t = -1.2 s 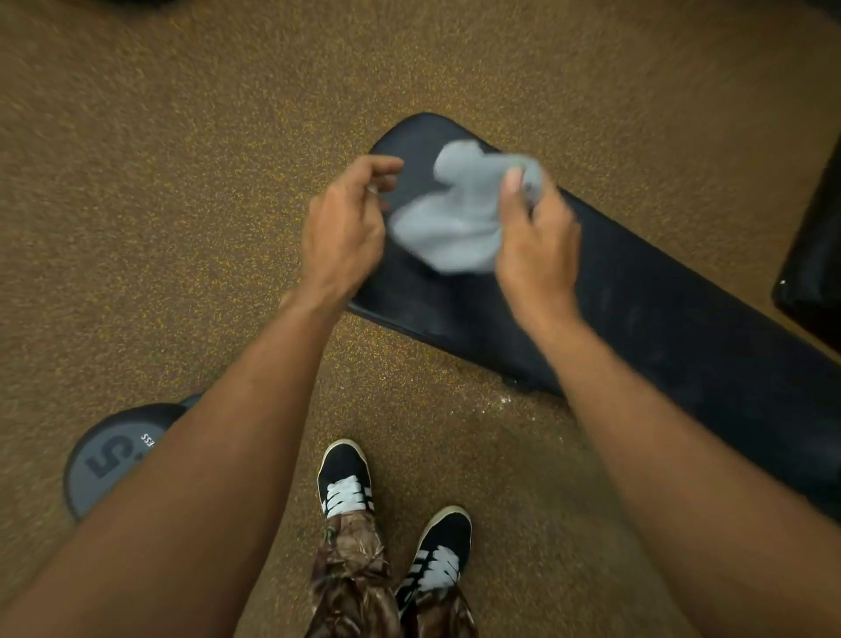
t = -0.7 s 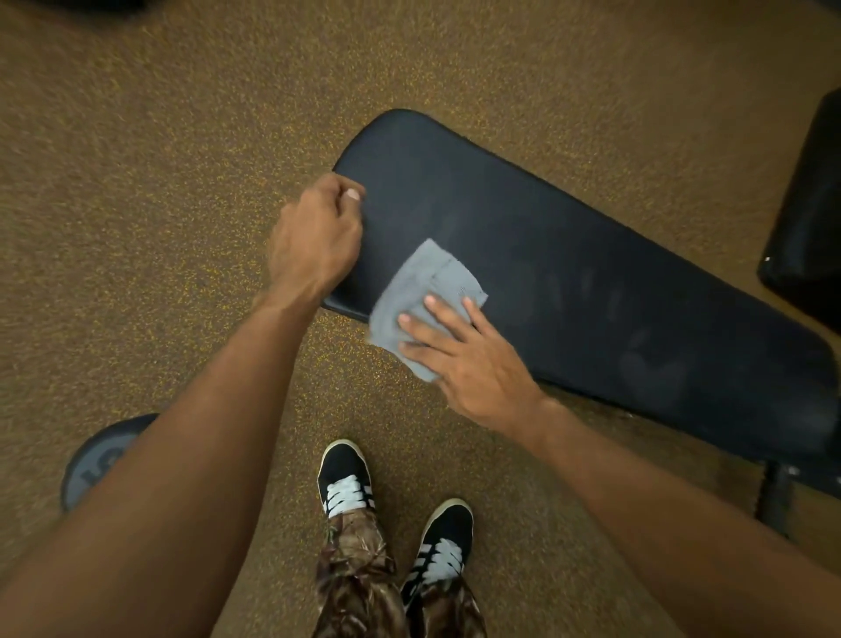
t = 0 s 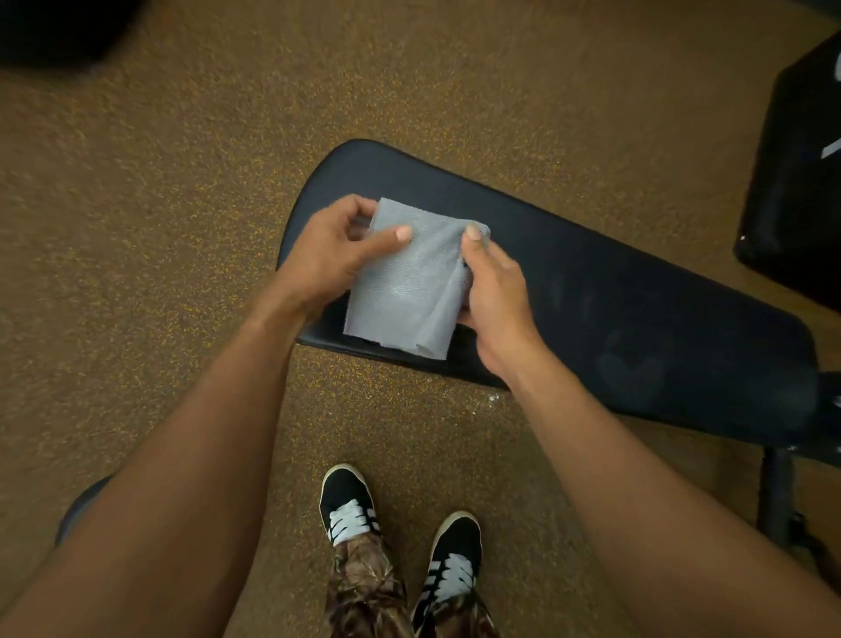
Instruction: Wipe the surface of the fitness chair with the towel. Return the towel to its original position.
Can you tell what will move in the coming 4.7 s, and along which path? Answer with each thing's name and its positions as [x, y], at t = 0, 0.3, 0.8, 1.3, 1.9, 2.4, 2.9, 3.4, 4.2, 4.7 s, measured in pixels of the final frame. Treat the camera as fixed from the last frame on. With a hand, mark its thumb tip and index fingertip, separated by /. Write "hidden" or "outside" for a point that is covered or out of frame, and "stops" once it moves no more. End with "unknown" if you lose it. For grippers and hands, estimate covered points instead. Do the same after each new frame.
small grey towel: [413, 279] [428, 270] [469, 265] [670, 306] [718, 351] [759, 388] [613, 358] [829, 388] [785, 342] [744, 346]
left hand: [410, 232]/[395, 222] [368, 190]/[360, 195] [437, 246]/[440, 231] [516, 319]/[507, 276] [509, 250]/[499, 221] [652, 403]/[640, 358] [633, 328]/[620, 299] [650, 380]/[657, 327] [652, 379]/[659, 327] [729, 302]/[704, 310]
right hand: [469, 226]/[450, 234] [370, 287]/[405, 233] [478, 293]/[457, 255] [653, 321]/[665, 289] [433, 378]/[413, 340] [744, 398]/[754, 372] [601, 407]/[578, 369] [812, 392]/[830, 374] [762, 348]/[775, 324] [813, 335]/[730, 314]

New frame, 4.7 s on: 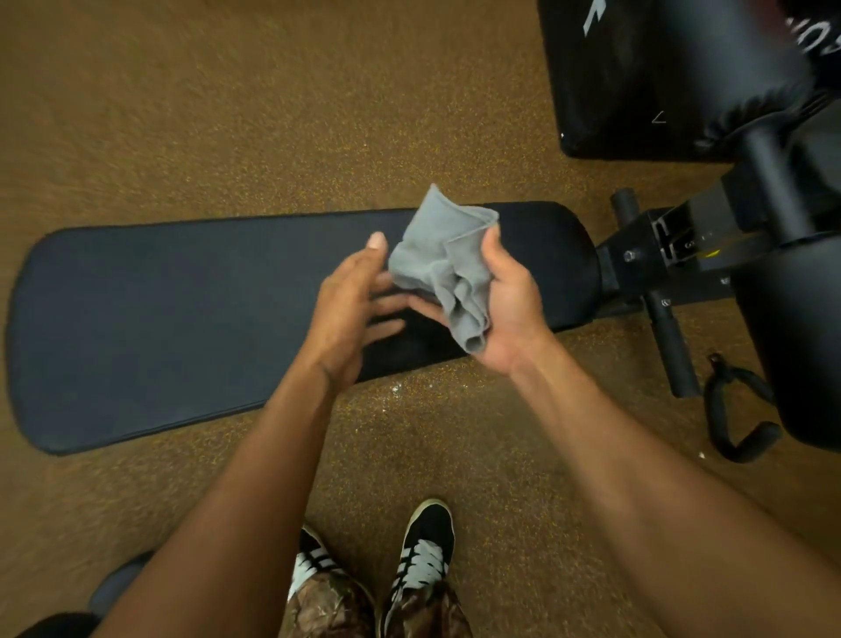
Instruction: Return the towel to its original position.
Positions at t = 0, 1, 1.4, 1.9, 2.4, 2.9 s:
small grey towel: [447, 263] [437, 280] [452, 317] [643, 367] outside outside
left hand: [380, 238]/[396, 248] [442, 323]/[424, 259] [389, 282]/[385, 300] [523, 338]/[520, 343] [676, 291]/[691, 269] [836, 291]/[802, 254]
right hand: [480, 229]/[430, 239] [462, 222]/[437, 238] [470, 335]/[468, 271] [735, 298]/[703, 297] outside outside

